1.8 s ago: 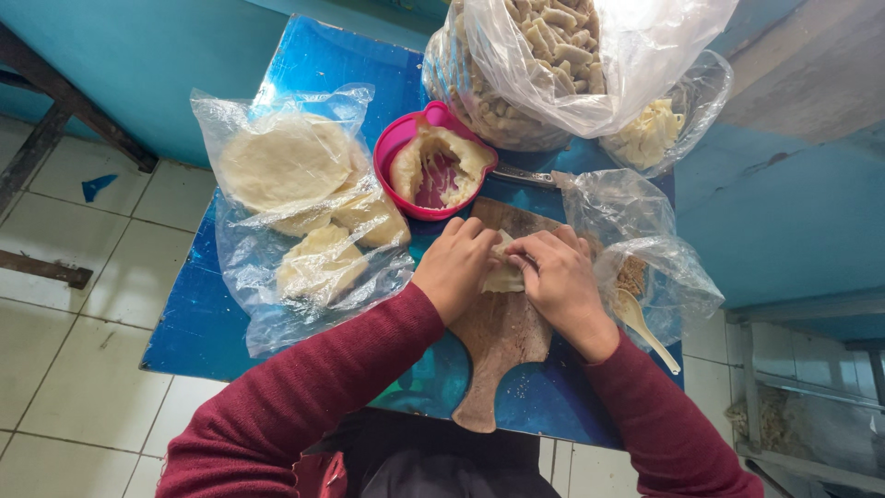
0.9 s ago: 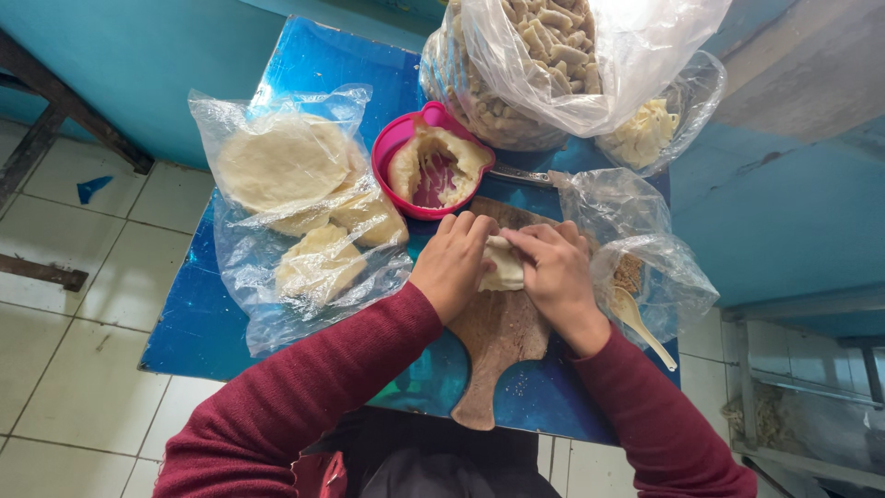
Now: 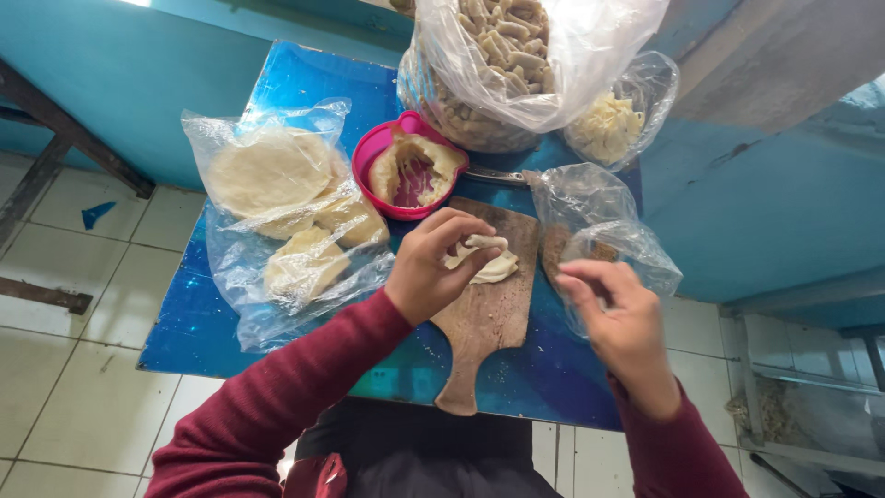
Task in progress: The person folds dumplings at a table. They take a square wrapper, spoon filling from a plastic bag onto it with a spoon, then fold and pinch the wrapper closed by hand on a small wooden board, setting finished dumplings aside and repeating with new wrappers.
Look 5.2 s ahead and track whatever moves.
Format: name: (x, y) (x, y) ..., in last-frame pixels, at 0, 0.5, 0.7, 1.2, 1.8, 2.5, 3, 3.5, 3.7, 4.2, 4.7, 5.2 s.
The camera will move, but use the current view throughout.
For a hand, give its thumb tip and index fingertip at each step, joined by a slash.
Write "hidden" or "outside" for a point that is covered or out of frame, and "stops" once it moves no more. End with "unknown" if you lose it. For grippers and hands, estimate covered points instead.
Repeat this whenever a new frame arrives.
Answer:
cream plastic spoon: (601, 298) (599, 296) (599, 298) (601, 306) (609, 271) (631, 287) (535, 301) (495, 304) (530, 294) (603, 280) (638, 323) (516, 323)
pale dumpling wrapper: (494, 266) (494, 266) (494, 266) (478, 253) (517, 248) (478, 284) (477, 287) (475, 291) (475, 297) stops
left hand: (498, 249)/(491, 225) (538, 55)/(491, 4) (475, 190)/(462, 189) (452, 252)/(435, 240) (504, 259)/(503, 236) (456, 279)/(458, 258) (459, 291)/(448, 275) (452, 305)/(444, 290) (449, 312)/(443, 298) (453, 313)/(445, 298) (460, 319)/(456, 301) (459, 317)/(456, 293)
right hand: (569, 281)/(570, 266) (590, 313)/(604, 298) (600, 307)/(608, 296) (606, 315)/(618, 313) (619, 277)/(620, 266) (645, 292)/(640, 288) (549, 311)/(542, 300) (516, 334)/(507, 306) (562, 325)/(561, 307) (610, 291)/(613, 280) (654, 335)/(649, 329) (535, 348)/(536, 329)

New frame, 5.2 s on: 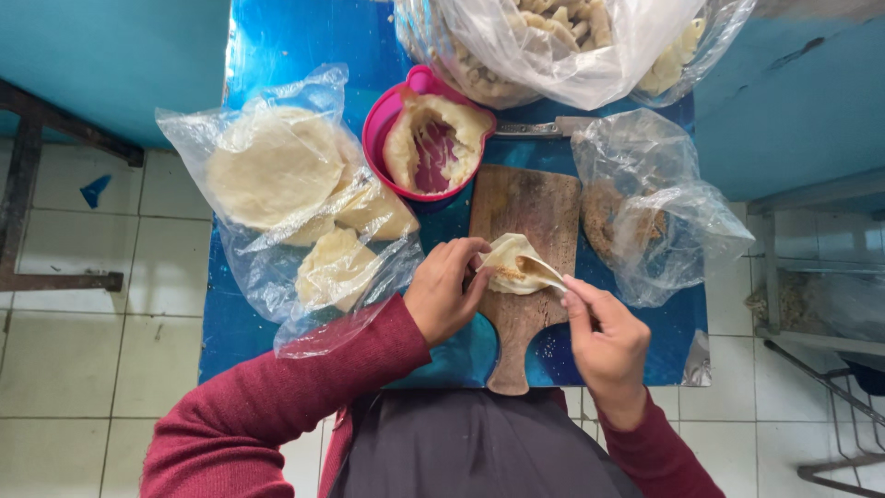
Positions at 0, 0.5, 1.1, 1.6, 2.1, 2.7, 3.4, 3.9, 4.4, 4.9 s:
cream plastic spoon: (552, 277) (681, 285) (653, 263) stops
left hand: (489, 272)/(485, 249) (489, 275)/(486, 252) (484, 290)/(498, 266) (493, 290)/(492, 273) (488, 294)/(503, 274) (483, 297)/(501, 275) (499, 286)/(494, 278) (487, 284)/(495, 277) (483, 295)/(494, 280) (492, 278)/(493, 270)
right hand: (571, 297)/(572, 277) (684, 303)/(690, 295) (539, 291)/(552, 278) (529, 294)/(536, 288) (528, 291)/(529, 274) (519, 306)/(515, 278) (515, 284)/(523, 264) (515, 279)/(515, 267) (517, 283)/(514, 272) (517, 276)/(516, 268)

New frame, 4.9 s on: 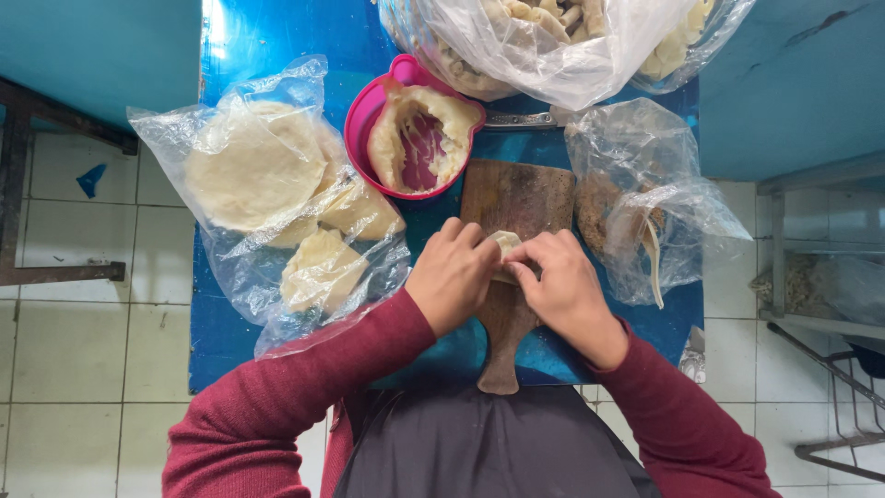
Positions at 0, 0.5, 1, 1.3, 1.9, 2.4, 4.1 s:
cream plastic spoon: (653, 257) (653, 257) (653, 257) (653, 257) (653, 257) (653, 257) (637, 230)
left hand: (488, 269)/(489, 261) (483, 276)/(491, 264) (480, 270)/(488, 257) (481, 270)/(493, 253) (484, 261)/(496, 245) (482, 257)/(499, 237) (530, 46)/(528, 12)
right hand: (514, 266)/(513, 258) (516, 272)/(511, 261) (511, 267)/(508, 257) (512, 260)/(507, 251) (516, 254)/(511, 244) (520, 247)/(512, 237) (621, 257)/(636, 245)

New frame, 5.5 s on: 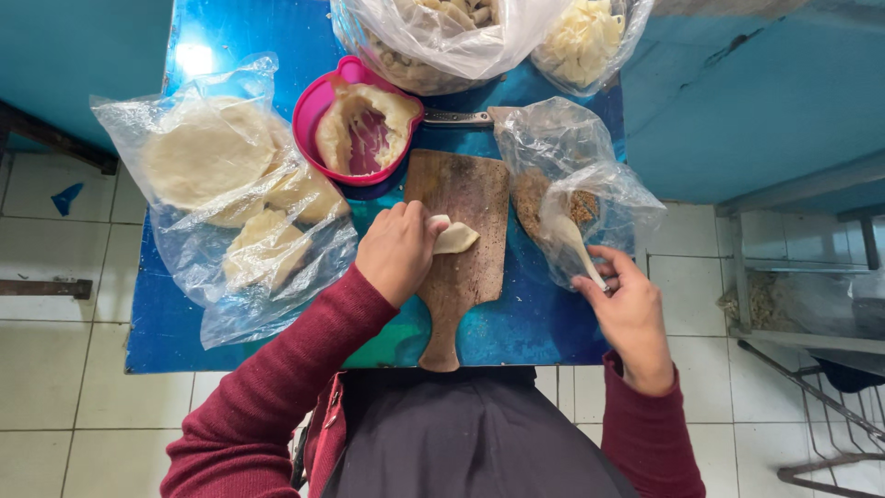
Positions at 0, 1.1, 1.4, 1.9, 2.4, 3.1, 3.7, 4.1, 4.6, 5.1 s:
cream plastic spoon: (582, 255) (598, 224) (633, 250) (506, 272) (481, 277) (575, 270) (589, 243) stops
pale dumpling wrapper: (454, 237) (480, 253) (462, 259) (452, 268) (452, 269) (457, 269) (465, 271) (465, 276) (462, 268) (459, 270)
left hand: (443, 223)/(424, 221) (480, 252)/(475, 227) (450, 258)/(460, 217) (435, 267)/(440, 218) (434, 284)/(422, 282) (444, 284)/(436, 259) (458, 291)/(456, 260) (461, 293)/(459, 266) (461, 306)/(467, 276) (457, 313)/(456, 282)
right hand: (582, 275)/(592, 250) (617, 230)/(606, 228) (657, 264)/(643, 258) (542, 282)/(530, 275) (522, 301)/(505, 279) (621, 295)/(617, 283) (511, 288)/(520, 274) (493, 296)/(503, 287) (485, 297)/(494, 269) (477, 302)/(473, 284)

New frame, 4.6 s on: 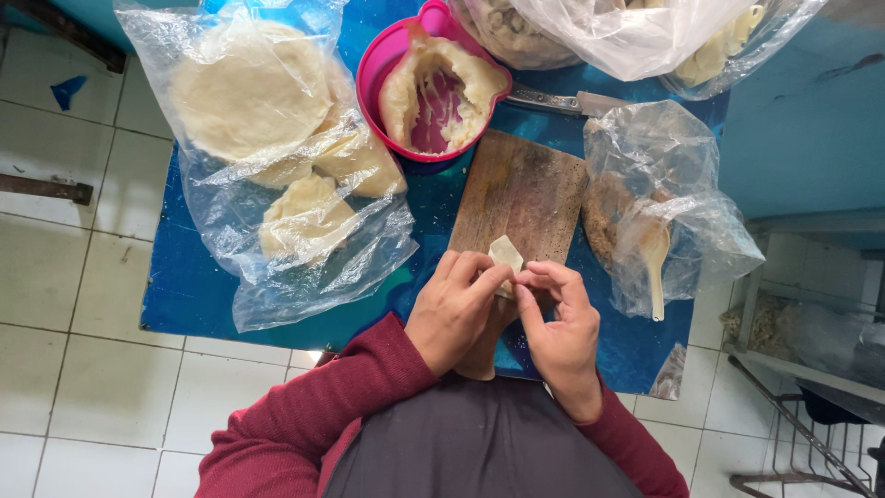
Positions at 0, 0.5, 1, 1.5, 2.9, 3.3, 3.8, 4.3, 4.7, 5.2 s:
pale dumpling wrapper: (506, 261) (502, 262) (500, 250) (503, 252) (505, 245) (507, 244) (513, 245) (513, 234) (514, 224) (514, 212)
left hand: (491, 296)/(506, 268) (485, 302)/(492, 271) (485, 277)/(482, 269) (478, 269)/(488, 260) (486, 270)/(492, 260) (488, 265)/(495, 254) (487, 257)/(496, 248) (492, 250)/(496, 243) (489, 245)/(496, 239) (481, 217)/(502, 177)
right hand: (518, 290)/(534, 264) (510, 296)/(510, 277) (506, 274)/(510, 268) (515, 271)/(514, 262) (520, 263)/(514, 255) (522, 263)/(518, 252) (521, 249)/(518, 244) (516, 247)/(514, 240) (520, 249)/(515, 232) (532, 222)/(526, 193)

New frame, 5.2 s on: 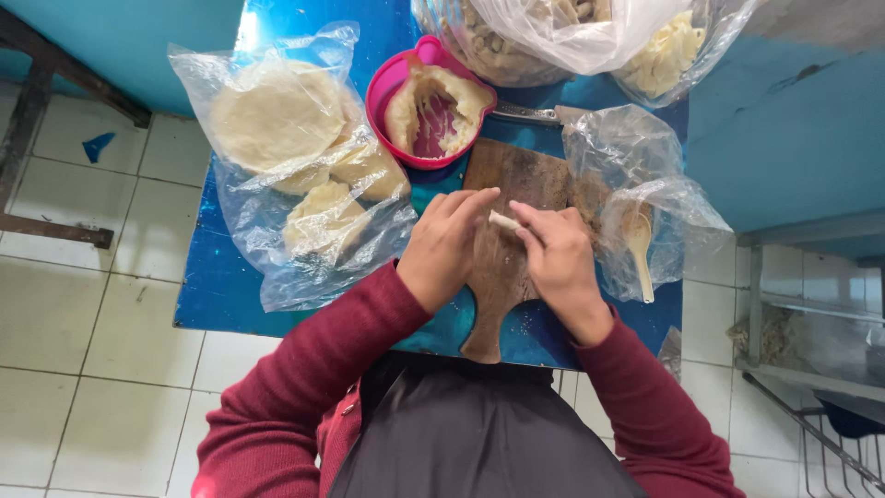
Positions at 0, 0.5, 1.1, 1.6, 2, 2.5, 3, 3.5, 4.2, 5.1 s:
pale dumpling wrapper: (506, 223) (490, 274) (438, 272) (447, 88) (435, 120) (434, 134) (494, 225) (491, 235) (491, 234) (489, 227)
left hand: (476, 229)/(492, 190) (484, 284)/(492, 229) (441, 288)/(452, 255) (445, 104)/(455, 71) (430, 123)/(441, 99) (435, 144)/(445, 118) (487, 230)/(504, 209) (484, 237)/(497, 219) (484, 236)/(496, 208) (481, 234)/(494, 202)
right hand: (523, 233)/(515, 206) (513, 275)/(510, 252) (496, 178)/(485, 145) (484, 166)/(472, 150) (461, 121)/(456, 99) (481, 132)/(475, 129) (559, 238)/(541, 215) (541, 266)/(505, 231) (570, 254)/(516, 227) (546, 262)/(496, 241)

